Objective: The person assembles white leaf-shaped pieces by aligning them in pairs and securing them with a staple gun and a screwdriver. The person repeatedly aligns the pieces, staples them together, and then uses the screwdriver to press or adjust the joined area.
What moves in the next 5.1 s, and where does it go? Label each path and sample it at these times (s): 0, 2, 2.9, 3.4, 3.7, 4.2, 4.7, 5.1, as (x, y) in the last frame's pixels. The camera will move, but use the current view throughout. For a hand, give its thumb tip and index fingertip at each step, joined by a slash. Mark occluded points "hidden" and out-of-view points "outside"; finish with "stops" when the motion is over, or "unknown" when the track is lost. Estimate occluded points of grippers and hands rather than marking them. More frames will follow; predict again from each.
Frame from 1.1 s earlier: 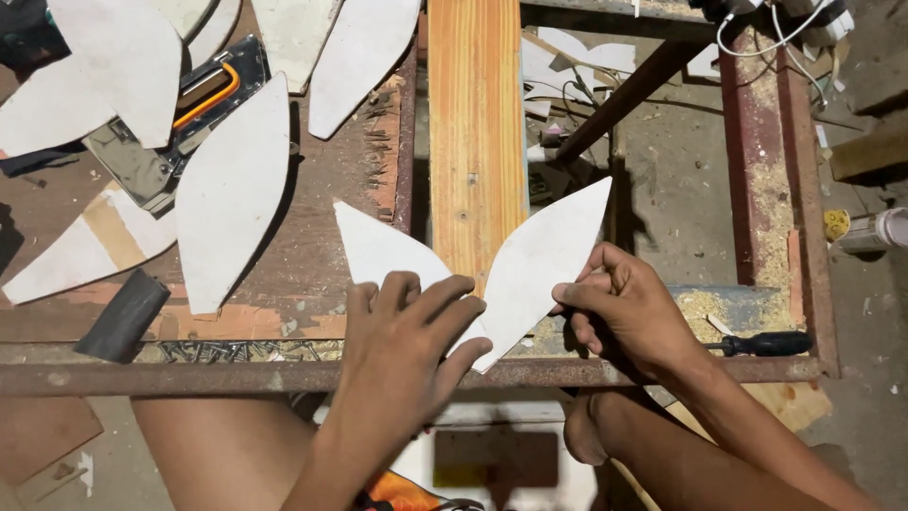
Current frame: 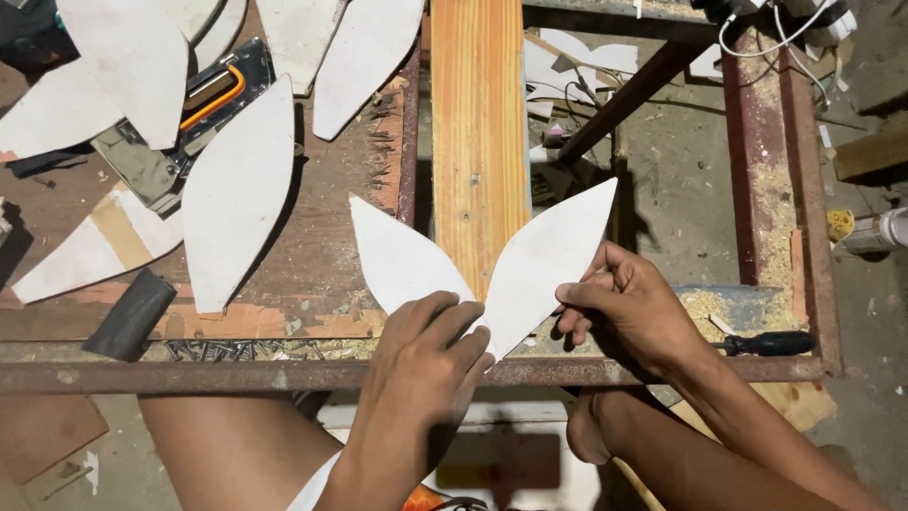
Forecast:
white leaf-shaped piece: (409, 267) (409, 292) (421, 288) (420, 285) (421, 287) (418, 286) (421, 286) (423, 292)
staple gun with orange handle: (196, 121) (56, 143) (563, 347) (551, 357) (548, 356) (544, 356) (546, 358) (559, 337)
left hand: (486, 359)/(478, 345) (487, 388)/(488, 369) (485, 375)/(489, 346) (491, 373)/(481, 329) (491, 376)/(480, 329) (492, 382)/(479, 331) (487, 374)/(482, 330) (498, 392)/(485, 334)
right hand: (559, 297)/(579, 286) (137, 165)/(144, 123) (615, 370)/(602, 354) (625, 371)/(567, 345) (615, 355)/(592, 359) (563, 385)/(593, 355) (561, 387)/(581, 345) (598, 356)/(600, 344)

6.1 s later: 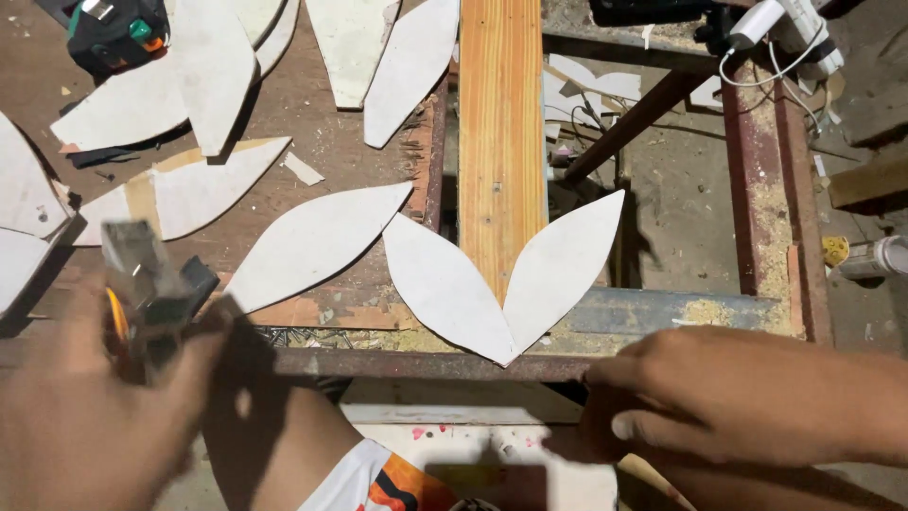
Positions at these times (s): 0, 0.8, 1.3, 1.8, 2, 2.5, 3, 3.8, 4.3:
white leaf-shaped piece: (444, 290) (444, 290) (444, 290) (444, 290) (444, 290) (444, 290) (444, 290) (444, 290) (432, 258)
staple gun with orange handle: (145, 298) (161, 216) stops
left hand: (220, 320)/(154, 299) (247, 308)/(249, 292) (269, 348)/(260, 339) (343, 336)/(338, 333) (386, 346)/(381, 331) (396, 344)/(395, 321) (542, 407)/(540, 406) (595, 417)/(598, 414) (514, 356)/(502, 313)
right hand: (614, 427)/(611, 431) (636, 461)/(621, 437) outside outside/(552, 500) outside/(552, 484) outside (626, 469)/(579, 411) (624, 442)/(645, 433) (607, 352)/(611, 353)

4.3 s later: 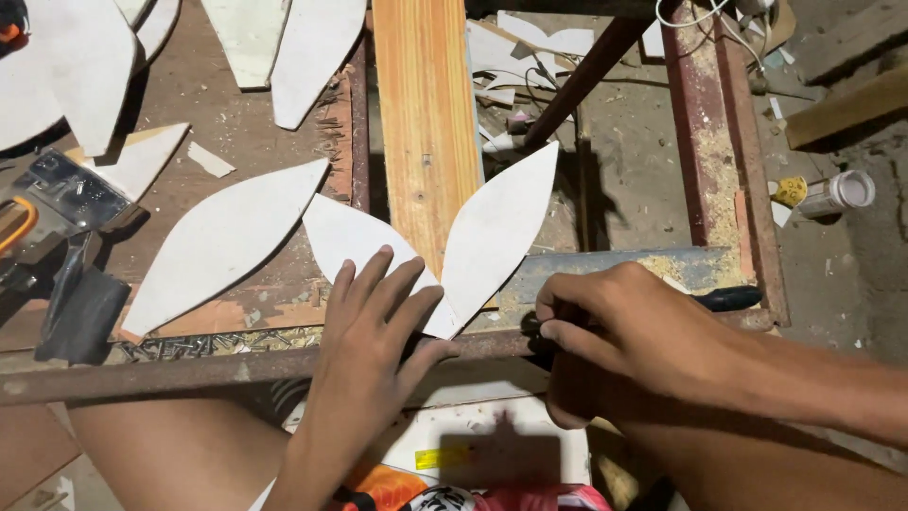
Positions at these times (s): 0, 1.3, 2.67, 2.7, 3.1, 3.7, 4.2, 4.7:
white leaf-shaped piece: (362, 246) (358, 258) (387, 294) (384, 294) (364, 251) stops
white leaf-shaped piece: (497, 234) (490, 215) (475, 218) (474, 216) (484, 227) (505, 231) stops
white leaf-shaped piece with tan tip: (223, 244) (223, 244) (180, 243) stops
left hand: (453, 341)/(436, 298) (457, 340)/(457, 284) (387, 341)/(344, 235) (387, 344)/(345, 233) (350, 309)/(339, 254) (442, 350)/(441, 278) (437, 350)/(442, 282) (431, 346)/(441, 279)
right hand: (547, 326)/(552, 327) (452, 320)/(452, 327) (479, 319)/(475, 309) (480, 319)/(475, 309) (485, 317)/(473, 304) (462, 327)/(456, 321) (459, 334)/(459, 336) (458, 334)/(455, 331)

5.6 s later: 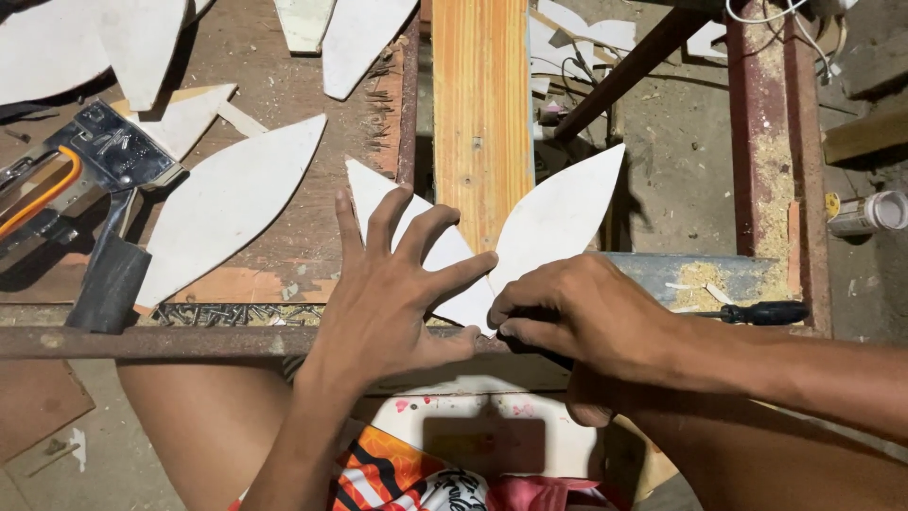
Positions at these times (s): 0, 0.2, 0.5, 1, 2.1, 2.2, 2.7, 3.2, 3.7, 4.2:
white leaf-shaped piece: (413, 236) (414, 234) (415, 232) (418, 233) (429, 216) (429, 217) (432, 217) (433, 220) (423, 218) (421, 218)
white leaf-shaped piece: (558, 223) (558, 223) (558, 224) (561, 215) (582, 215) (583, 215) (581, 203) (569, 236) (560, 235) (560, 235)
black-handled screwdriver: (745, 312) (745, 312) (745, 312) (745, 312) (745, 312) (745, 312) (731, 312) (718, 311) (622, 313) (598, 320)
left hand: (483, 335)/(492, 263) (480, 335)/(494, 266) (479, 334)/(493, 264) (487, 330)/(486, 285) (492, 326)/(493, 313) (496, 323)/(492, 314) (499, 326)/(491, 324) (501, 326)/(488, 331) (502, 322)/(491, 320) (500, 322)/(491, 323)
right hand: (501, 328)/(500, 328) (509, 333)/(523, 339) (493, 332)/(512, 338) (489, 332)/(509, 331) (494, 328)/(500, 330) (490, 329)/(508, 331) (530, 320)/(533, 292) (756, 302)/(768, 294) (666, 326)/(641, 297) (631, 339)/(637, 326)

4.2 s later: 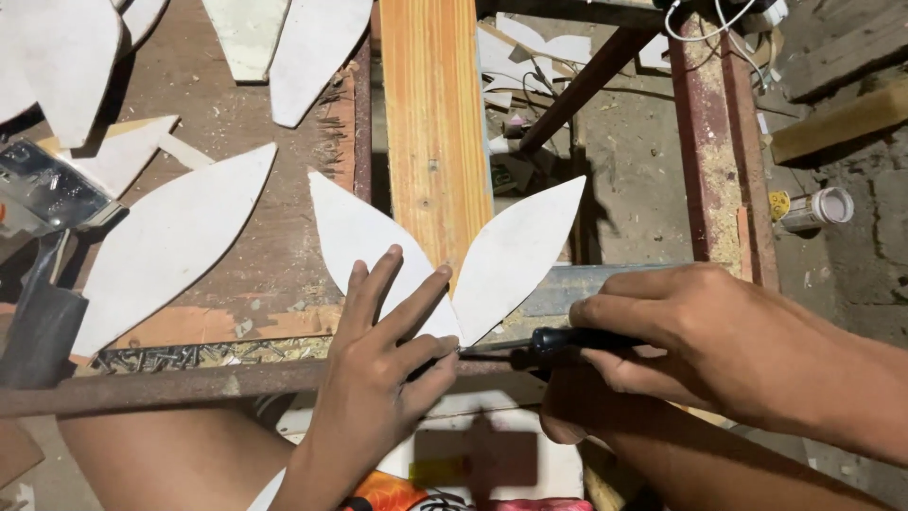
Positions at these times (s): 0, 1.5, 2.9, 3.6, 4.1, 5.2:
white leaf-shaped piece: (375, 248) (372, 251) (367, 270) (378, 265) hidden (402, 266)
white leaf-shaped piece: (515, 258) (512, 258) (526, 253) (539, 242) hidden (556, 244)
black-handled screwdriver: (556, 343) (495, 365) (466, 347) hidden hidden hidden
left hand: (460, 350)/(451, 351) (450, 345)/(439, 353) (531, 408)/(515, 348) (518, 374)/(534, 354) unknown
right hand: (588, 361)/(594, 347) (508, 457)/(513, 381) (496, 390)/(511, 341) (567, 339)/(579, 339) (457, 430)/(569, 391) (500, 371)/(557, 347)

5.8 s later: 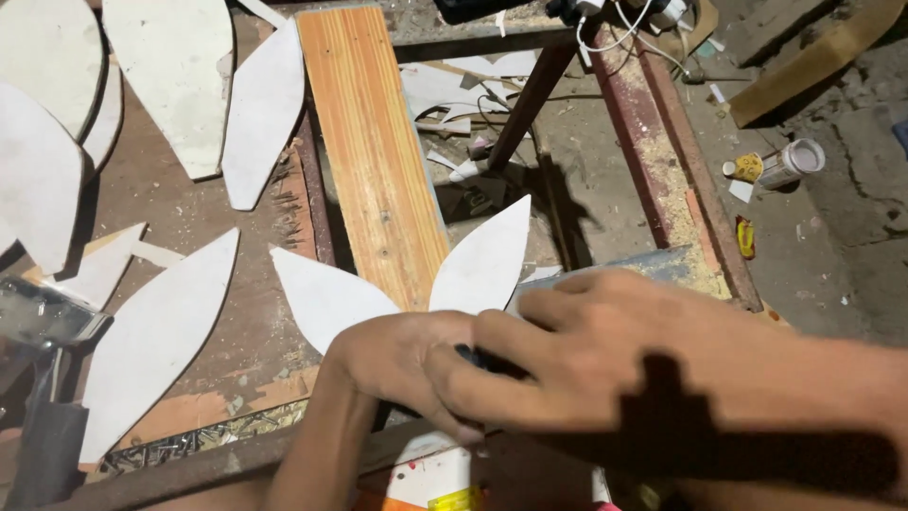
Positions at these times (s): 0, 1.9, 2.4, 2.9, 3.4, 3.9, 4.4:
white leaf-shaped piece: (332, 301) (366, 271) (370, 262) (373, 254) (389, 271) (386, 279) (387, 278)
white leaf-shaped piece: (481, 264) (508, 294) (511, 290) (514, 287) (516, 266) (543, 232) (514, 270)
black-handled screwdriver: (468, 355) hidden hidden hidden (486, 366) hidden hidden
left hand: (477, 439)/(507, 385) (368, 341)/(396, 314) unknown
right hand: (504, 363)/(462, 357) (455, 361)/(468, 379) (499, 311)/(494, 297) (461, 343)/(483, 311) (458, 414)/(557, 363) (480, 329)/(502, 337) (532, 368)/(482, 366)

